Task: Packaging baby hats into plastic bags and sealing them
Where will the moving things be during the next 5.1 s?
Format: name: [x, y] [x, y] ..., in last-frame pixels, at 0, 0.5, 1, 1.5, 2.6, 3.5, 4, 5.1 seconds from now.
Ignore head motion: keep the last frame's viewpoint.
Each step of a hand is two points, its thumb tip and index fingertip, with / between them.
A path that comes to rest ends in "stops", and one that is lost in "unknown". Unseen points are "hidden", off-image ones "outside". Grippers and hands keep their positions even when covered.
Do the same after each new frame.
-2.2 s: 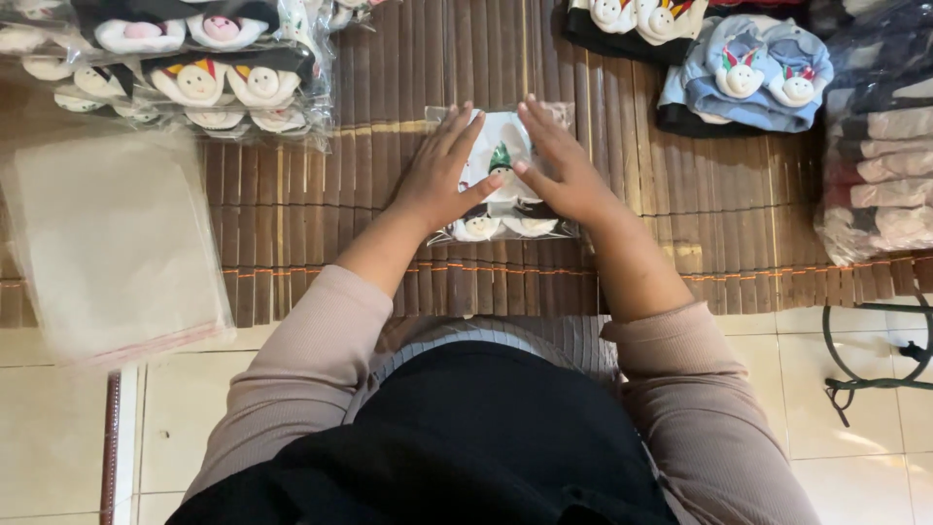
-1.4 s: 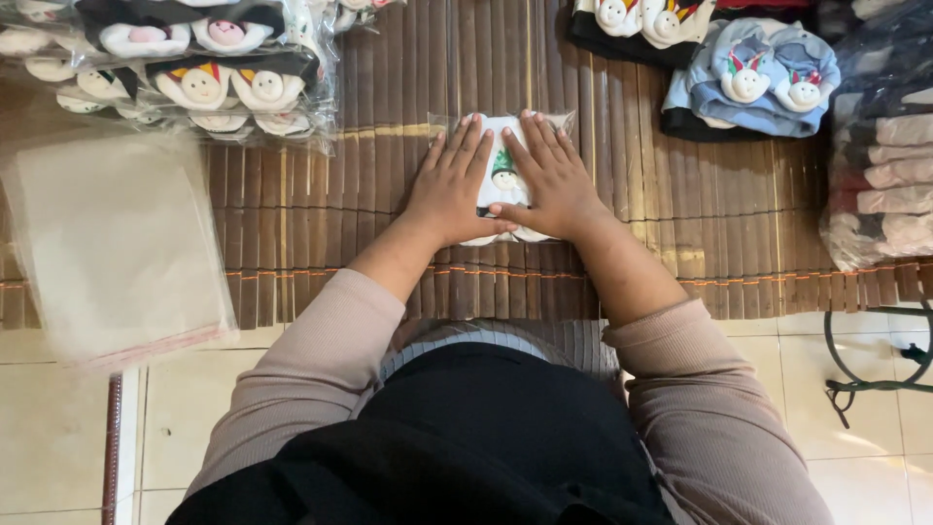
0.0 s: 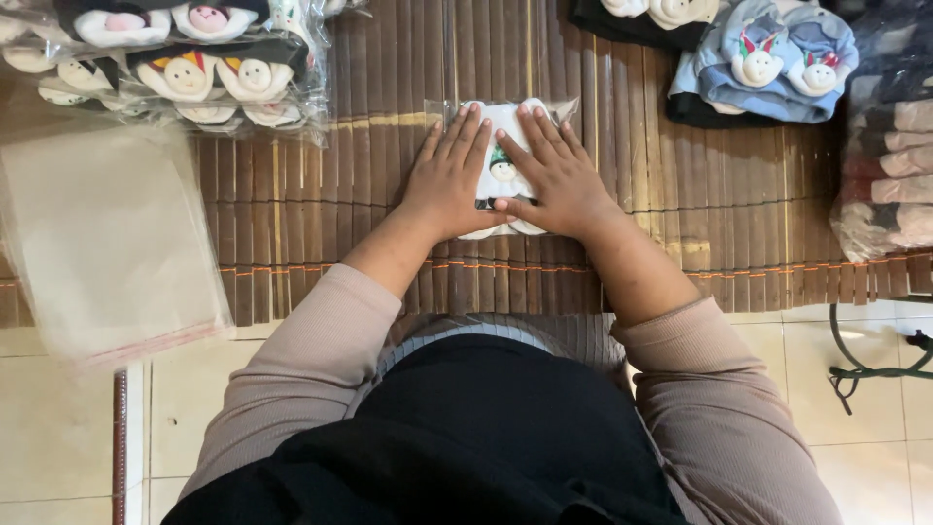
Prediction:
white baby hat set in clear plastic bag: [500, 168] [496, 174] [500, 172] [498, 170] [496, 179] [489, 193] [487, 206] [514, 188]
left hand: [510, 220]/[487, 122] [504, 223]/[485, 131] [492, 245]/[474, 150] [491, 244]/[472, 148] [496, 246]/[480, 174] [426, 189]/[429, 201] [457, 212]/[432, 192] [433, 195]/[426, 190]
right hand: [494, 209]/[499, 132] [504, 230]/[508, 147] [507, 237]/[514, 163] [505, 235]/[513, 163] [501, 264]/[505, 191] [511, 255]/[495, 222] [506, 282]/[487, 260] [558, 234]/[566, 209]

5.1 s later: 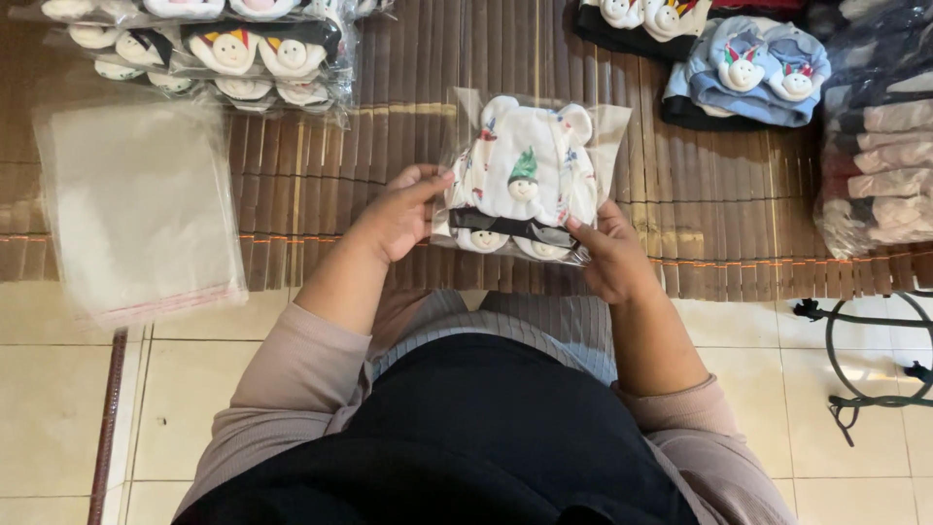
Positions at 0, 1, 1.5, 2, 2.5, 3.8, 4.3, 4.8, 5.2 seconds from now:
white baby hat set in clear plastic bag: [528, 178] hidden hidden hidden outside stops
light blue baby hat with ears: [758, 76] [758, 76] [758, 76] [758, 76] [758, 76] [863, 61] [560, 68] [510, 161] [516, 171]
light blue baby bootie with white face: [739, 57] [739, 57] [739, 57] [739, 57] [739, 57] hidden [572, 45] [480, 184] [482, 187]
light blue baby bootie with white face: [797, 66] [797, 66] [797, 66] [797, 66] [797, 66] [797, 66] [797, 66] [797, 66] [807, 113]
right hand: [570, 219]/[578, 196] [587, 220]/[572, 191] [589, 221]/[574, 194] [583, 221]/[567, 197] [703, 130]/[735, 76] outside [583, 73]/[595, 54] [493, 219]/[510, 189] [736, 132]/[782, 92]

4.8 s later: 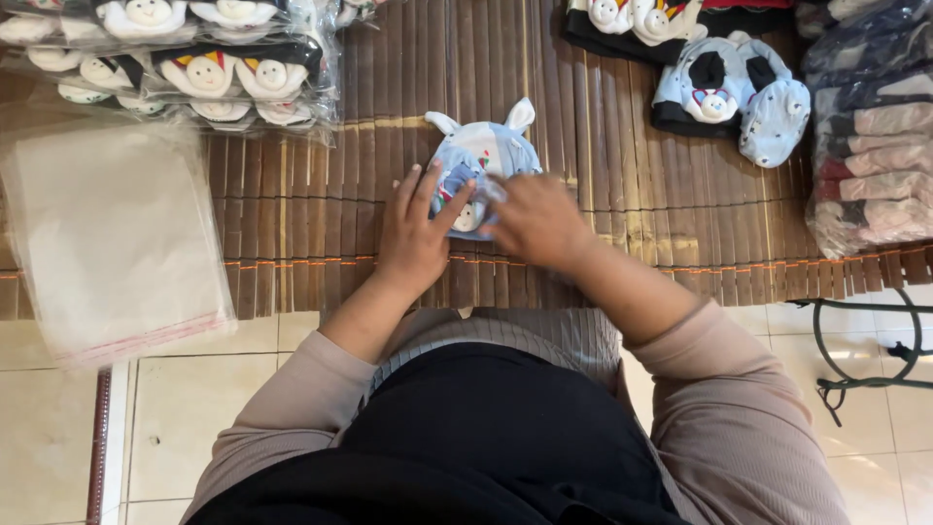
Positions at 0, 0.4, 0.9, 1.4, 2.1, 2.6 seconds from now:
light blue baby bootie with white face: [774, 121] [781, 110] [804, 96] [553, 160] [509, 172] [505, 178]
left hand: [441, 227]/[471, 184] [445, 223]/[468, 187] [440, 212]/[454, 176] [433, 220]/[468, 188] [463, 232]/[465, 179] [459, 227]/[466, 188]
right hand: [477, 224]/[492, 194] [715, 129]/[758, 89] [782, 109]/[787, 100] [563, 157]/[581, 134] [507, 168]/[525, 125] [506, 215]/[497, 184]

